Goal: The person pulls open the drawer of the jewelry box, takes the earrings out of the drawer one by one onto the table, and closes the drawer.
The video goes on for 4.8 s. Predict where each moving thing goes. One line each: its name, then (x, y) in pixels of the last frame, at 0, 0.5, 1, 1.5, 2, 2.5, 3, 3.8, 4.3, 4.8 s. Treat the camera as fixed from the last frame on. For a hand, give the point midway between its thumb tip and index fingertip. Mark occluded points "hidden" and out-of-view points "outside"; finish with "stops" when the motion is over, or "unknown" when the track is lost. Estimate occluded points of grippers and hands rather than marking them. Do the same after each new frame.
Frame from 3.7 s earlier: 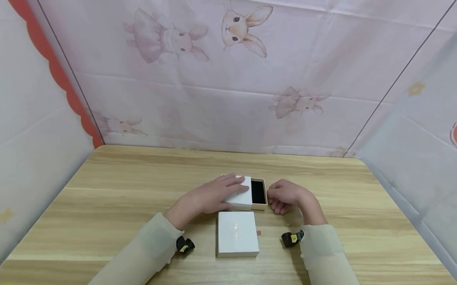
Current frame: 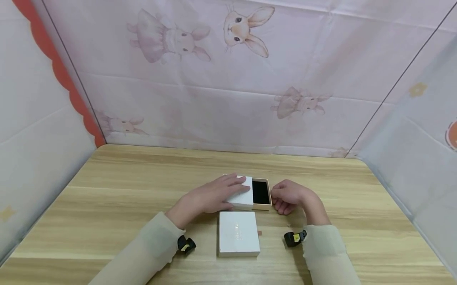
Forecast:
right hand: (271, 200) (271, 200) (272, 199) (272, 200) (273, 200) (273, 200) (273, 200) (274, 199) (274, 199) (276, 192)

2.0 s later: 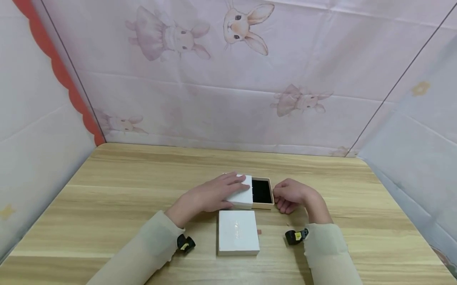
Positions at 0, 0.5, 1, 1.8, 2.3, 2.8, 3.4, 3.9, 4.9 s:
right hand: (273, 199) (273, 199) (273, 199) (274, 198) (274, 198) (276, 191) (254, 185) (251, 187) (251, 188)

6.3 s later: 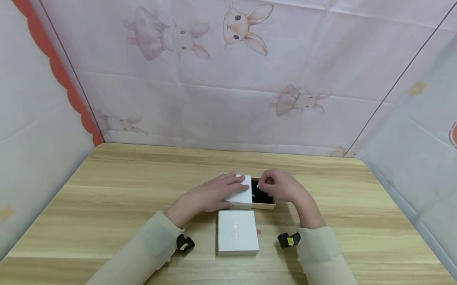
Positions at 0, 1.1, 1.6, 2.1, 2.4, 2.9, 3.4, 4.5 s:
small silver earring: (258, 187) (276, 188) (277, 190) (277, 193) (277, 194) (278, 195) (278, 196) hidden
right hand: (257, 186) (276, 185) (278, 187) (277, 189) (277, 191) (277, 192) (278, 193) (271, 182)

